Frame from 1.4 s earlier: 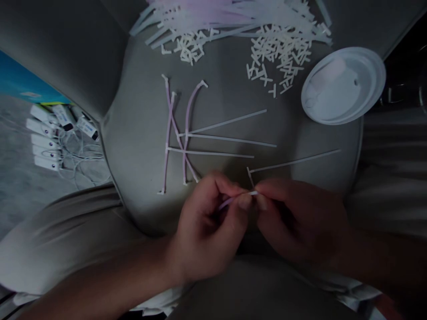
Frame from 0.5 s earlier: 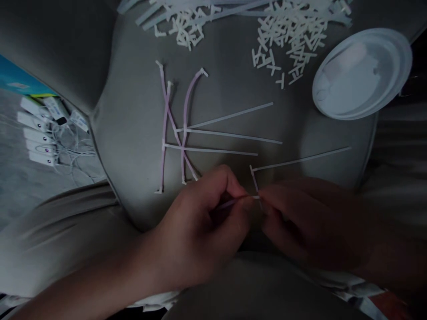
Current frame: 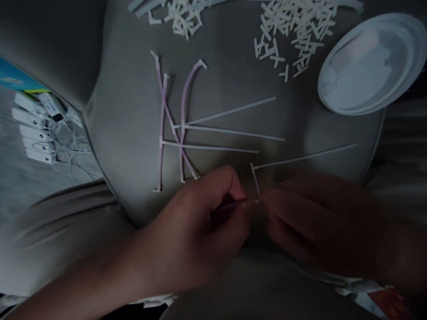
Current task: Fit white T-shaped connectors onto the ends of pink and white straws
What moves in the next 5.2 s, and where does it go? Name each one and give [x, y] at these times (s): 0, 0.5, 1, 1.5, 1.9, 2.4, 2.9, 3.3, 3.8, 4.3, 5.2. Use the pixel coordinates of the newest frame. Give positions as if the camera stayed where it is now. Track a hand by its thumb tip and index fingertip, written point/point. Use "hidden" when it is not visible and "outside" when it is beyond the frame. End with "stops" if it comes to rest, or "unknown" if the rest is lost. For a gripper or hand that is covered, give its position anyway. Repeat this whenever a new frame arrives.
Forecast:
pink straw: [230, 205] [230, 205] [231, 204] [236, 199] [240, 195] [245, 190] [245, 185] [240, 171] [296, 191] [271, 186] [207, 220]
white T-shaped connector: [257, 202] [259, 203] [261, 201] [260, 205] [260, 198] [260, 189] [254, 183] [255, 172] [389, 178] [311, 213] [277, 233]
left hand: [255, 204]/[238, 220] [256, 207]/[241, 219] [252, 204]/[245, 218] [246, 196]/[233, 223] [246, 201]/[239, 218] [245, 192]/[264, 189] [244, 187]/[252, 180] [253, 177]/[250, 168] unknown
right hand: [270, 208]/[269, 225] [280, 202]/[268, 221] [272, 194]/[267, 217] [266, 198]/[271, 227] [267, 204]/[266, 218] [265, 191]/[276, 206] [262, 184]/[269, 201] [251, 170]/[257, 183] unknown

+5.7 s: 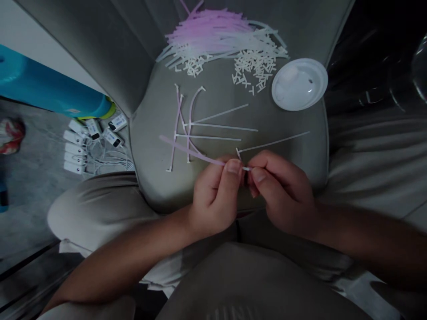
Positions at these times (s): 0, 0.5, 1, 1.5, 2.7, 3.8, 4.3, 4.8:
pink straw: [204, 158] [203, 163] [205, 164] [211, 170] [203, 151] [219, 145] [228, 138] [212, 149]
left hand: [239, 156]/[245, 192] [239, 157]/[243, 194] [242, 159]/[245, 189] [244, 162]/[249, 196] [250, 166]/[245, 188] [252, 173]/[247, 190] [253, 170]/[242, 189] [240, 167]/[238, 178]
right hand: [246, 167]/[249, 188] [245, 172]/[253, 193] [246, 174]/[252, 195] [247, 176]/[254, 197] [248, 171]/[263, 194] [249, 175]/[269, 198] [248, 173]/[258, 193] [249, 176]/[261, 192]

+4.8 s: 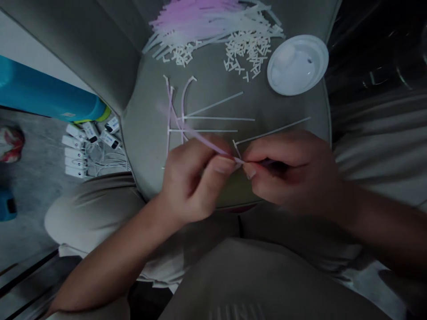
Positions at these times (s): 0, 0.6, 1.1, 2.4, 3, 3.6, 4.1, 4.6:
pink straw: [202, 140] [207, 127] [206, 132] [208, 138] [201, 136] [185, 132] [195, 126] [192, 125]
white T-shaped connector: [240, 162] [237, 160] [236, 163] [238, 161] [237, 160] [235, 154] [236, 159] [234, 160]
left hand: [231, 155]/[234, 170] [236, 152]/[229, 176] [234, 150]/[224, 177] [236, 154]/[224, 181] [232, 153]/[219, 180] [228, 145]/[233, 173] [228, 142]/[229, 173] [227, 143]/[228, 172]
right hand: [246, 167]/[259, 183] [240, 159]/[250, 181] [234, 166]/[261, 187] [236, 160]/[262, 182] [241, 156]/[251, 177] [244, 161]/[253, 182] [238, 163]/[254, 182] [239, 164]/[255, 183]

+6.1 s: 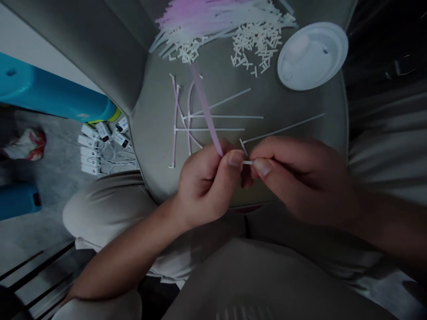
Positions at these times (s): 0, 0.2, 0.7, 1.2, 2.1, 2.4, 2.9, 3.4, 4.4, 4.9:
pink straw: [210, 123] [211, 122] [211, 123] [206, 124] [197, 128] [197, 129] [200, 129] [199, 132] [201, 136] [203, 140]
left hand: [242, 153]/[247, 184] [242, 153]/[247, 184] [241, 147]/[240, 177] [236, 146]/[231, 174] [235, 148]/[231, 175] [234, 148]/[232, 173] [231, 152]/[231, 173] [236, 151]/[238, 175] [246, 145]/[241, 185] [261, 146]/[248, 191]
right hand: [251, 161]/[268, 188] [253, 161]/[272, 186] [253, 161]/[265, 186] [257, 159]/[275, 180] [258, 164]/[283, 178] [250, 164]/[287, 178] [256, 165]/[279, 182] [251, 167]/[280, 179] [261, 172]/[279, 196] [263, 169]/[266, 195]

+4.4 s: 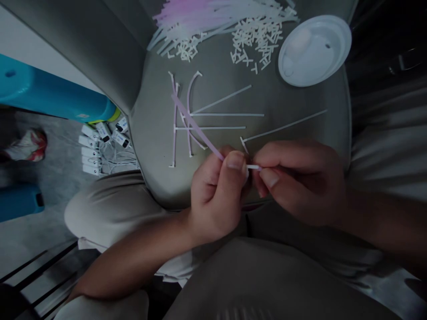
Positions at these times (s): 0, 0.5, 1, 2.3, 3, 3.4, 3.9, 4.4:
pink straw: [202, 134] [203, 138] [201, 142] [203, 145] [212, 135] [238, 125] [253, 126] [264, 136]
left hand: [248, 143]/[243, 184] [263, 144]/[250, 190] [260, 144]/[248, 186] [250, 149]/[254, 190] [255, 157]/[255, 191] [262, 169]/[245, 196] [253, 170]/[242, 201] [262, 170]/[250, 208]
right hand: [263, 170]/[281, 194] [265, 168]/[268, 194] [261, 166]/[263, 193] [259, 168]/[274, 194] [262, 172]/[288, 193] [260, 176]/[291, 193] [266, 173]/[299, 195] [260, 181]/[300, 198]

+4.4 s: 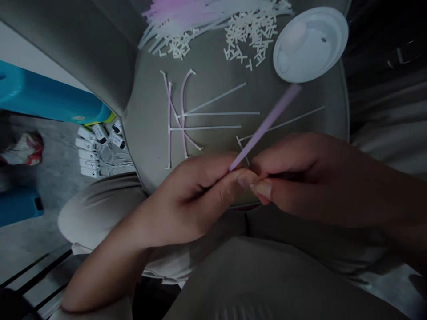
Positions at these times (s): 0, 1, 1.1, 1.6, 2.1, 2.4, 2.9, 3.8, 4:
pink straw: [258, 135] [222, 133] [205, 137] [191, 159] [233, 211] [271, 186] [246, 130] [222, 236] [208, 217]
left hand: [255, 172]/[244, 211] [252, 175]/[257, 199] [251, 177]/[255, 200] [245, 175]/[244, 198] [243, 172]/[241, 191] [242, 170]/[228, 193] [254, 174]/[250, 200] [239, 169]/[244, 182] [244, 169]/[244, 184]
right hand: [255, 182]/[296, 199] [246, 181]/[270, 206] [250, 179]/[270, 206] [242, 173]/[277, 200] [240, 174]/[273, 200] [258, 172]/[268, 197] [250, 175]/[277, 199] [251, 168]/[253, 194] [245, 170]/[258, 194]

